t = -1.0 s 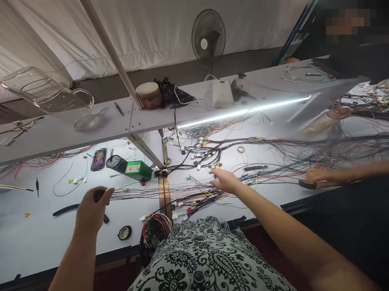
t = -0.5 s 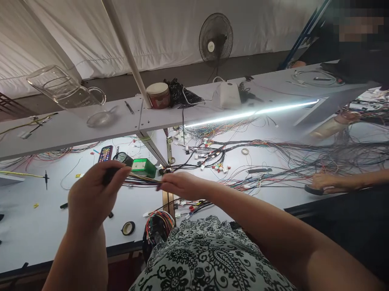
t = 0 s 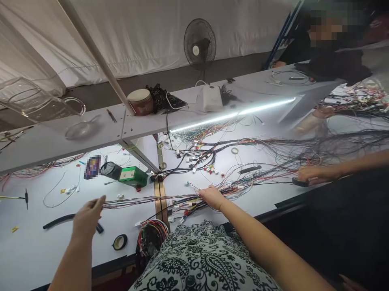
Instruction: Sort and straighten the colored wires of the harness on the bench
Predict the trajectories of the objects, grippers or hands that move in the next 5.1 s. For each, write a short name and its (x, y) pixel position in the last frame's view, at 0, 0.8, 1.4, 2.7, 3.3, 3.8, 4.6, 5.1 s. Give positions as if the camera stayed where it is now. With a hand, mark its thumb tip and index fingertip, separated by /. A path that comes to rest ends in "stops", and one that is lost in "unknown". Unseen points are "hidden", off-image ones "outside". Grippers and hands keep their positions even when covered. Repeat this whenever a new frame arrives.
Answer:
colored wire harness with connectors: (191, 196) (210, 196) (211, 196) (214, 197) (201, 197) (200, 193) (203, 192) (214, 202)
left hand: (107, 196)/(103, 200) (202, 194)/(199, 197) (202, 194)/(198, 197) (200, 198)/(202, 195) (162, 197)/(166, 195) (180, 169)/(183, 168) (159, 174)/(162, 173) (170, 164)/(173, 160)
right hand: (202, 196)/(202, 199) (226, 196)/(220, 190) (225, 195)/(222, 193) (229, 196)/(230, 198) (230, 196)/(227, 196) (202, 191)/(193, 178) (223, 204)/(214, 199) (229, 214)/(221, 211)

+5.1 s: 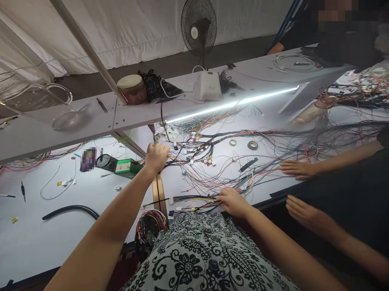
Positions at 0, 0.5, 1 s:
colored wire harness with connectors: (210, 194) (207, 197) (207, 203)
left hand: (166, 157)/(169, 152) (182, 207)/(179, 191) (187, 220)/(188, 205)
right hand: (225, 204)/(216, 202) (229, 228)/(220, 227) (223, 252)/(215, 241)

